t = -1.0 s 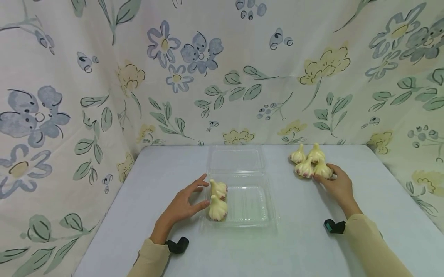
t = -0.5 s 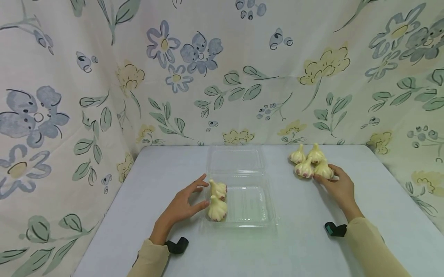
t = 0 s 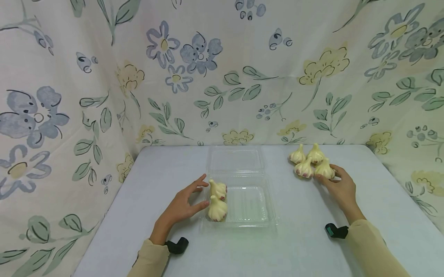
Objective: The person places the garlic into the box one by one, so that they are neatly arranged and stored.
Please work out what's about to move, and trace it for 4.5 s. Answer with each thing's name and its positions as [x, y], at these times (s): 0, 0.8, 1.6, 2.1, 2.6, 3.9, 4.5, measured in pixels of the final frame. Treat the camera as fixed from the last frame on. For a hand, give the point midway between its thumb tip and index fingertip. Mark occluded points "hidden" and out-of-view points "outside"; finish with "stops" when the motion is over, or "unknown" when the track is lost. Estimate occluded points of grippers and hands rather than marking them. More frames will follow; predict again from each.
white garlic bulb: [324, 171] [322, 170] [316, 167] [306, 167] [296, 171] [262, 181] [248, 191]
right hand: [325, 170] [325, 170] [317, 166] [308, 166] [296, 172] [262, 183] [246, 193]

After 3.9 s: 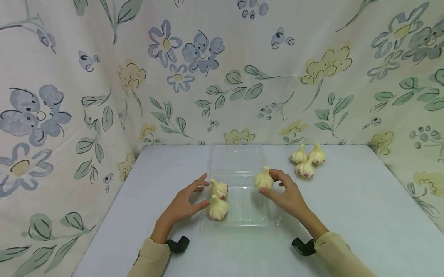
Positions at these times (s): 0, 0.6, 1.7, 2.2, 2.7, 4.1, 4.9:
white garlic bulb: [264, 181] [249, 191] [241, 195] [237, 191] stops
right hand: [263, 183] [247, 193] [238, 198] [236, 195] [236, 192] [245, 183] [262, 181]

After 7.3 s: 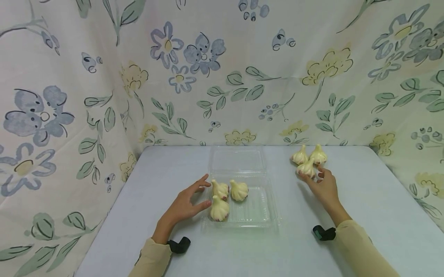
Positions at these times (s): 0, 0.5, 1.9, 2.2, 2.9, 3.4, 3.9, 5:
white garlic bulb: [306, 170] [306, 170] [306, 170] [306, 170] [303, 168] [296, 170] [290, 171] [271, 180]
right hand: [311, 171] [310, 169] [306, 168] [306, 168] [303, 167] [295, 169] [290, 171] [270, 180]

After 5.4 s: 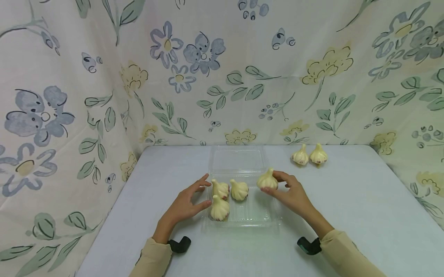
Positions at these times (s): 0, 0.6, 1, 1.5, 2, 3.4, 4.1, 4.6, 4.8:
white garlic bulb: [268, 182] [262, 187] [258, 192] [249, 200] [244, 208] stops
right hand: [267, 182] [260, 188] [255, 193] [247, 202] [241, 210] [239, 210] [241, 209] stops

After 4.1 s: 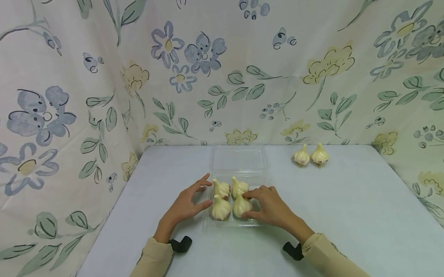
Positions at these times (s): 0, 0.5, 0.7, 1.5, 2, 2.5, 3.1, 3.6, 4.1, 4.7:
right hand: [241, 209] [242, 208] [243, 208] [252, 197] [271, 186] [286, 176] [300, 168] [304, 163] [304, 159] [302, 156]

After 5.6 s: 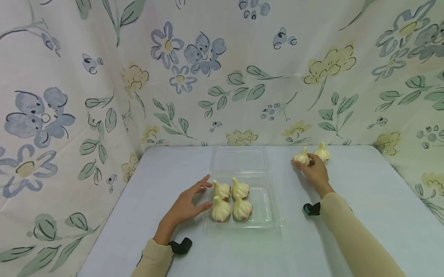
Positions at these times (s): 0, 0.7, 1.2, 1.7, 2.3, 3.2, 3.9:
white garlic bulb: [302, 158] [301, 159] [300, 161] [294, 164] [284, 164] [275, 168] [269, 173]
right hand: [302, 158] [302, 159] [301, 162] [295, 163] [286, 164] [277, 168] [269, 173]

